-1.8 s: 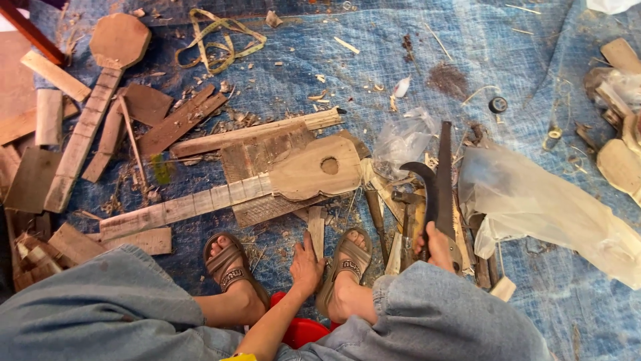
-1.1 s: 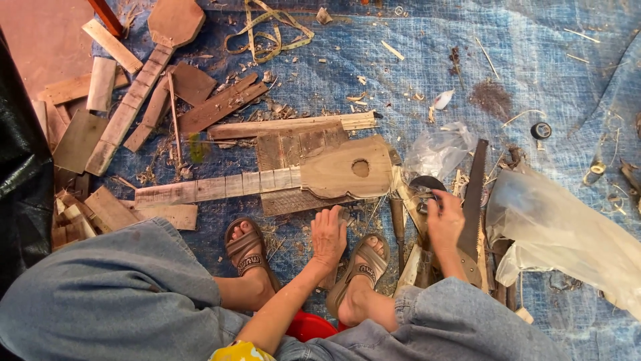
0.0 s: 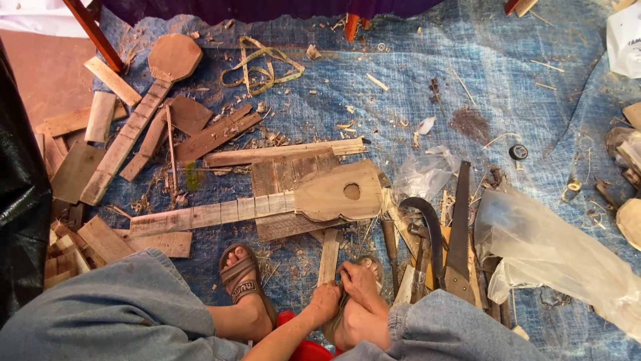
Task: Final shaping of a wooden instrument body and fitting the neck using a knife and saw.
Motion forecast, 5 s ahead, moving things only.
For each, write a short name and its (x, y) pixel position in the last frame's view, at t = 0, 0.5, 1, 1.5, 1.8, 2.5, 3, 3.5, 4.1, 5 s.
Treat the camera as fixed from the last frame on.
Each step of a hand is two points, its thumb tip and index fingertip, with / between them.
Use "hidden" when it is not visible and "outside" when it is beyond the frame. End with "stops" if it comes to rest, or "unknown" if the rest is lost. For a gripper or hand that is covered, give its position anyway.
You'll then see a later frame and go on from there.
left hand: (334, 297)/(338, 294) (336, 296)/(337, 293) (326, 202)/(320, 180) (328, 203)/(318, 182) (329, 203)/(319, 181) (330, 202)/(318, 180) (221, 214)/(205, 222) (211, 222)/(209, 227) (211, 215)/(208, 219) (266, 238)/(261, 243)
right hand: (343, 273)/(341, 274) (342, 273)/(340, 273) (372, 205)/(377, 188) (354, 204)/(361, 180) (403, 204)/(413, 187) (383, 254)/(397, 250) (400, 218)/(402, 215) (372, 202)/(375, 202) (372, 202)/(375, 202) (406, 235)/(403, 233)

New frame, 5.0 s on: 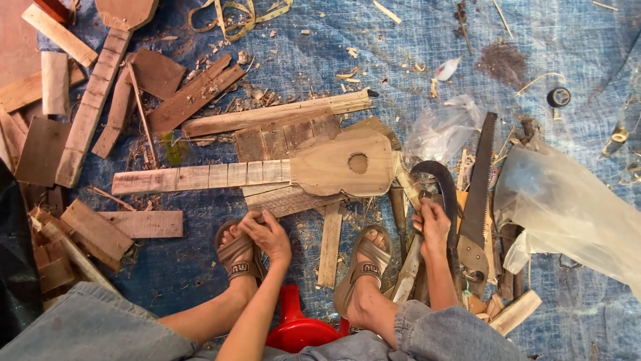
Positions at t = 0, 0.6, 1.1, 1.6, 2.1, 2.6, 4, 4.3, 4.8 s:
curved billhook knife: (450, 208) (450, 208) (450, 208) (450, 208) (469, 216) (504, 210) (497, 211) stops
short flat pale wood slat: (330, 245) (340, 236) (425, 232) (493, 203) stops
left hand: (266, 209)/(262, 214) (335, 266)/(331, 242) (382, 262)/(377, 259) (363, 264)/(365, 260) (350, 270)/(353, 268) (342, 274)/(344, 269) (330, 259)/(338, 243) (330, 262)/(336, 244) (337, 261)/(337, 247)
right hand: (424, 203)/(421, 199) (391, 244)/(387, 237) (367, 262)/(352, 271) (459, 224)/(464, 220) (456, 243)/(467, 239) (465, 228)/(474, 223) (371, 254)/(372, 237) (400, 254)/(405, 237) (408, 262)/(419, 243)

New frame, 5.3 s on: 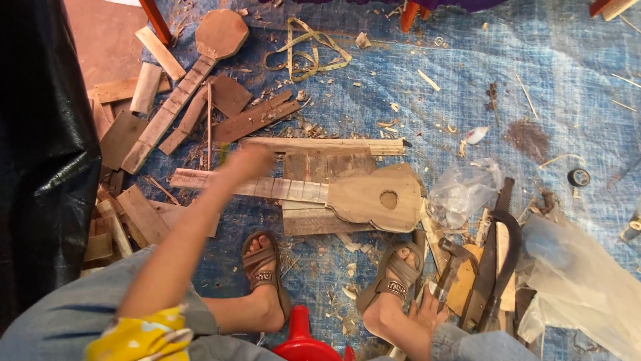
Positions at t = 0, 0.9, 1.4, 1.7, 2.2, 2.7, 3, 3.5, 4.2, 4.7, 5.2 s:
long thin bamboo stick: (209, 124) (196, 131) (228, 65) (332, 139) (402, 211) (409, 226) (415, 227) (429, 233) (502, 266) (567, 279) (536, 238)
thin bamboo sliver: hidden hidden hidden hidden hidden hidden hidden hidden hidden (281, 241) (338, 253)
left hand: (271, 168)/(271, 166) (199, 146)/(193, 147) (225, 73)/(229, 68) (339, 133)/(335, 139) (390, 206)/(385, 205) (423, 229)/(427, 225) (429, 229)/(429, 223) (405, 195)/(412, 202) (380, 212)/(389, 238) (257, 210)/(268, 227) (428, 260)/(437, 256)
right hand: (415, 322)/(429, 304) (412, 306)/(428, 290) unknown

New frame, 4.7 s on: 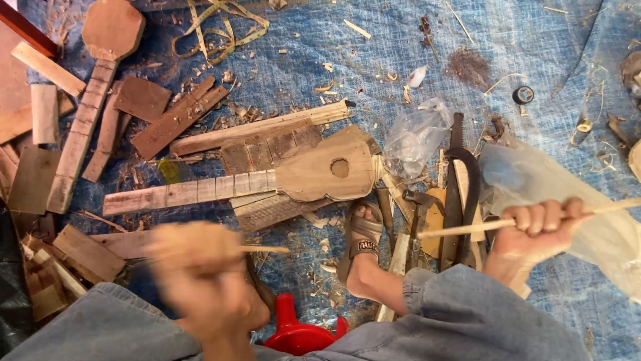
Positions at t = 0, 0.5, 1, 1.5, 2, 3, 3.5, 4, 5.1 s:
wooden guitar-shaped instrument with sound hole: (287, 178) (287, 178) (287, 178) (287, 178) (287, 178) (287, 178) (288, 171) (284, 176) (332, 190)
long thin bamboo stick: (529, 219) (500, 196) (471, 175) (427, 170) (423, 179) (378, 206) stops
thin bamboo sliver: (245, 249) (315, 241) (315, 241) (315, 241) (315, 241) (315, 241) (315, 241) (315, 241) hidden
left hand: (181, 241)/(203, 255) (396, 233)/(405, 225) (397, 219)/(411, 223) (391, 215)/(401, 229) (382, 224)/(390, 221) (273, 200)/(274, 199) (286, 179)/(278, 184) (286, 184)/(278, 186) (351, 214)/(340, 192)
right hand: (592, 214)/(572, 214) (554, 156)/(532, 168) (440, 171)/(411, 154) (407, 190)/(394, 186) (420, 185)/(421, 191) (379, 176)/(384, 171) (369, 179)/(371, 174) (367, 196)/(370, 187) (337, 188)/(326, 158)

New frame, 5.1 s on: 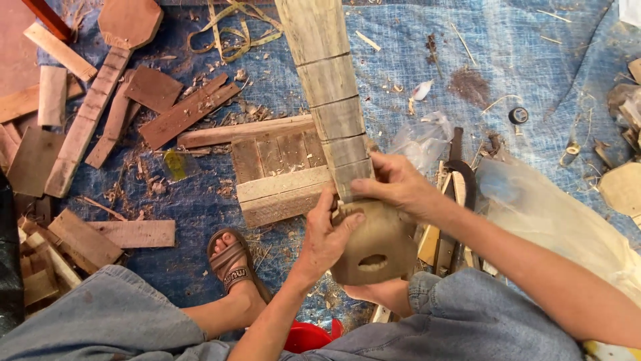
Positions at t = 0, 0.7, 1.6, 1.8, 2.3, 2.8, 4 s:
wooden guitar-shaped instrument with sound hole: (356, 186) (360, 191) (374, 193) (374, 195) (374, 195) (361, 193) (362, 190)
left hand: (364, 213)/(354, 192) (362, 224)/(354, 188) (372, 231)/(369, 206) (373, 232)/(369, 211) (378, 230)/(366, 214) (368, 223)/(362, 211) (370, 224)/(363, 203)
right hand: (354, 186)/(343, 158) (360, 183)/(347, 179) (360, 169)/(344, 177) (358, 172)/(346, 180) (354, 172)/(345, 182) (364, 158)/(333, 173) (358, 170)/(349, 169)

